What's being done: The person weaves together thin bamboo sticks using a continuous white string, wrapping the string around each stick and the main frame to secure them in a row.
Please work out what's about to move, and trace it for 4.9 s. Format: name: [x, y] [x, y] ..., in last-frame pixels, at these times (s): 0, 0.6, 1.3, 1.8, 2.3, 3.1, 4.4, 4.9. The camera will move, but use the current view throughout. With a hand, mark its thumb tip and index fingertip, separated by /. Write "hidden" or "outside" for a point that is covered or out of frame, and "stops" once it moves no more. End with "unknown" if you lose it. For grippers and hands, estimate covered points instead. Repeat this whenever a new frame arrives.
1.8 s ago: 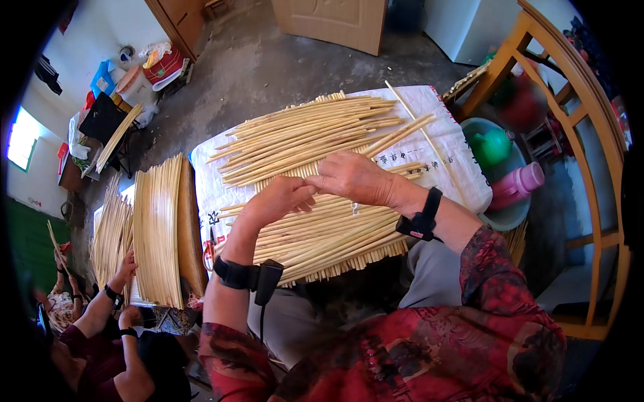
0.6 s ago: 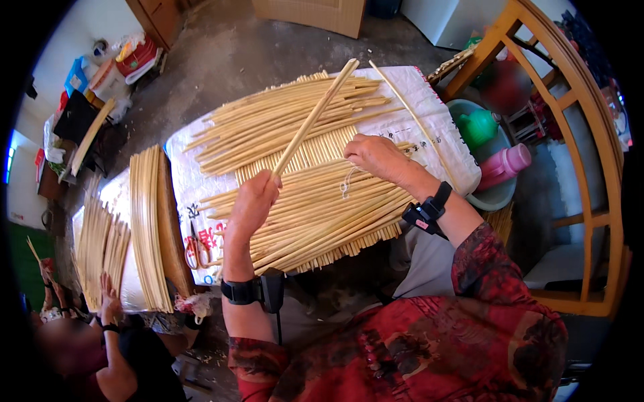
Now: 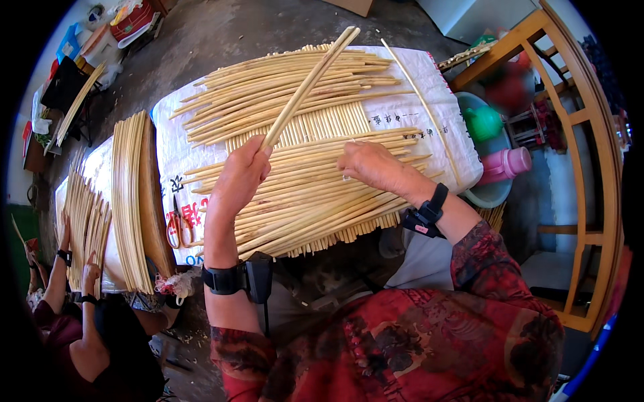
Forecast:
pair of thin bamboo sticks: [270, 144] [266, 150] [277, 137] [286, 133] [290, 136] [298, 151] [304, 161] [314, 164]
needle with white string: [345, 175] [351, 150] [300, 149] [301, 148] [305, 151] [311, 158] [324, 173] [326, 175]
left hand: [268, 148]/[269, 159] [263, 158]/[270, 165] [274, 147]/[287, 157] [280, 143]/[294, 152] [283, 147]/[299, 156] [299, 158]/[309, 168] [303, 168]/[313, 183] [314, 174]/[322, 185]
right hand: [347, 172]/[347, 170] [343, 178]/[345, 179] [311, 156]/[310, 147] [324, 159]/[304, 144] [329, 162]/[307, 150] [328, 164]/[317, 156] [341, 174]/[329, 174] [336, 174]/[325, 172]

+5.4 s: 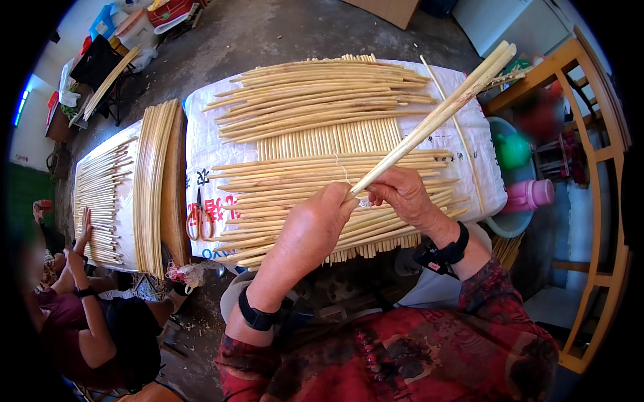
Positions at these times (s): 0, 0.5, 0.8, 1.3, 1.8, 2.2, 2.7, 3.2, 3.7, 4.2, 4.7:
pair of thin bamboo sticks: [356, 190] [342, 178] [346, 177] [356, 164] [338, 146] [330, 148] [345, 159] [329, 142] [334, 143] [331, 152] [329, 154]
needle with white string: [362, 196] [357, 191] [360, 193] [357, 188] [342, 179] [340, 174] [363, 97] [348, 87] [341, 125] [349, 97] [343, 104]
left hand: [351, 203]/[344, 198] [343, 187]/[336, 197] [345, 188]/[338, 197] [348, 179]/[341, 184] [341, 160]/[330, 162] [335, 150]/[327, 152] [341, 164]/[332, 169] [331, 146]/[320, 150] [335, 145]/[323, 148] [328, 151]/[320, 152] [325, 155]/[319, 153]
right hand: [368, 189]/[360, 181] [359, 185]/[348, 184] [357, 183]/[349, 185] [354, 161]/[344, 169] [347, 150]/[354, 142] [330, 130]/[343, 132] [372, 32]/[366, 61] [358, 88]/[354, 80] [347, 126]/[350, 125] [354, 82]/[356, 85] [346, 85]/[345, 93]

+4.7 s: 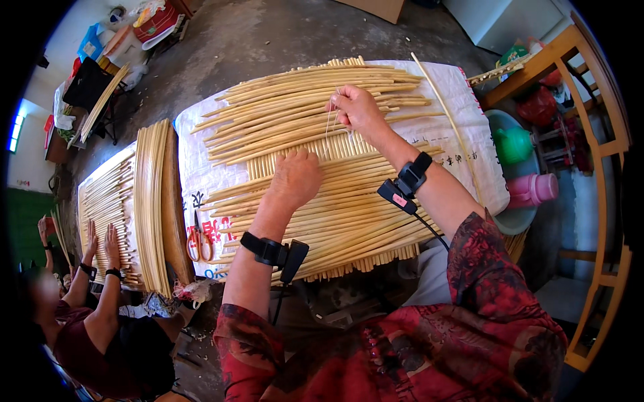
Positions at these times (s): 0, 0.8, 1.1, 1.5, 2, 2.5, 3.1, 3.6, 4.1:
needle with white string: [331, 116] [326, 119] [341, 124] [352, 187] [373, 206] [344, 192] [339, 191] [341, 191] [351, 189]
pair of thin bamboo sticks: hidden hidden hidden hidden hidden [326, 135] [327, 135] [327, 130] [324, 157]
left hand: [317, 169]/[311, 166] [349, 190]/[337, 161] [348, 189]/[338, 161] [342, 186]/[332, 158] [319, 184]/[321, 168] [291, 151]/[291, 145] [299, 145]/[301, 144] [297, 141]/[298, 135] [289, 175]/[293, 157]
right hand: [333, 95]/[333, 103] [324, 95]/[324, 101] [336, 109]/[335, 113] [365, 209]/[366, 201] [384, 239]/[378, 227] [352, 218]/[351, 217] [343, 219]/[342, 217] [340, 221]/[341, 219] [348, 226]/[345, 225]

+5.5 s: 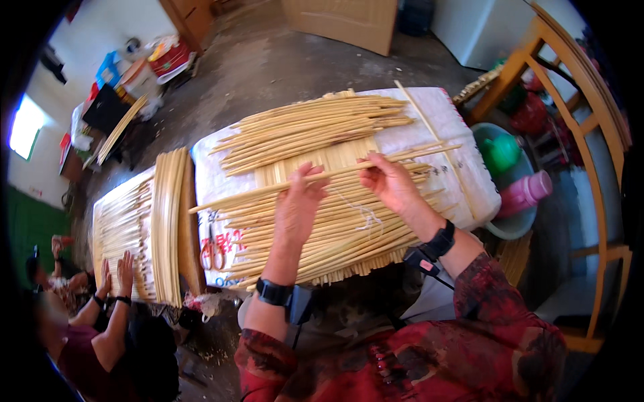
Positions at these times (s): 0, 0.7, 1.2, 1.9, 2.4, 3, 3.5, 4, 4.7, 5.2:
pair of thin bamboo sticks: [332, 173] [353, 167] [339, 171] [341, 173] [344, 175] [333, 170] [340, 169] [339, 172] [345, 170] [338, 173]
left hand: [300, 176]/[312, 168] [287, 180]/[293, 171] [295, 179]/[301, 171] [307, 179]/[315, 170] [312, 177]/[319, 173] [266, 180]/[276, 176] [259, 181]/[269, 176] [268, 182]/[277, 176] [269, 180]/[280, 172] [288, 178]/[300, 169]
right hand: [376, 155]/[368, 157] [372, 160]/[360, 158] [389, 156]/[381, 155] [389, 159]/[381, 157] [391, 161]/[383, 160] [408, 148]/[397, 149] [404, 149]/[394, 152] [395, 153]/[386, 162] [394, 156]/[383, 157] [405, 155]/[396, 155]

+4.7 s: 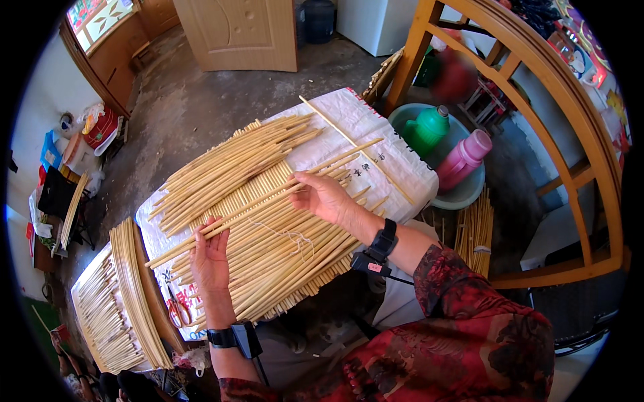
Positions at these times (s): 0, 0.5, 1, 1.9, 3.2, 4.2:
pair of thin bamboo sticks: [257, 205] [251, 210] [252, 212] [255, 212] [255, 207] [232, 214]
left hand: [195, 235]/[203, 224] [207, 229]/[215, 218] [220, 224]/[228, 216] [218, 227]/[225, 220] [202, 234]/[209, 222] [208, 222]/[212, 208]
right hand: [300, 176]/[291, 180] [311, 170]/[303, 174] [302, 180]/[295, 183] [304, 180]/[299, 180] [271, 228]/[269, 228] [298, 73]/[290, 74]

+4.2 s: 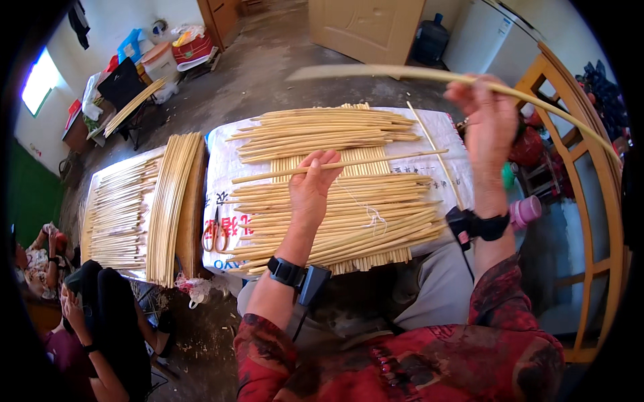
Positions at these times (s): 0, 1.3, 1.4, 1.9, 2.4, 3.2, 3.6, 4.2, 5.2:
pair of thin bamboo sticks: [340, 165] [359, 170] [358, 169] [356, 173] [356, 170] [349, 172] [349, 171] [352, 172] [339, 172]
left hand: [316, 161]/[323, 151] [310, 166]/[320, 160] [310, 166]/[321, 160] [301, 169]/[310, 168] [304, 168]/[315, 165] [304, 169]/[316, 164] [286, 166]/[293, 166] [286, 168]/[295, 169] [306, 167]/[313, 169]
right hand: [472, 87]/[465, 84] [396, 165]/[386, 164] [394, 165]/[384, 164] [389, 165]/[376, 167] [414, 163]/[404, 162] [423, 165]/[415, 165] [422, 165]/[413, 164] [420, 166]/[411, 165] [391, 175]/[388, 179]

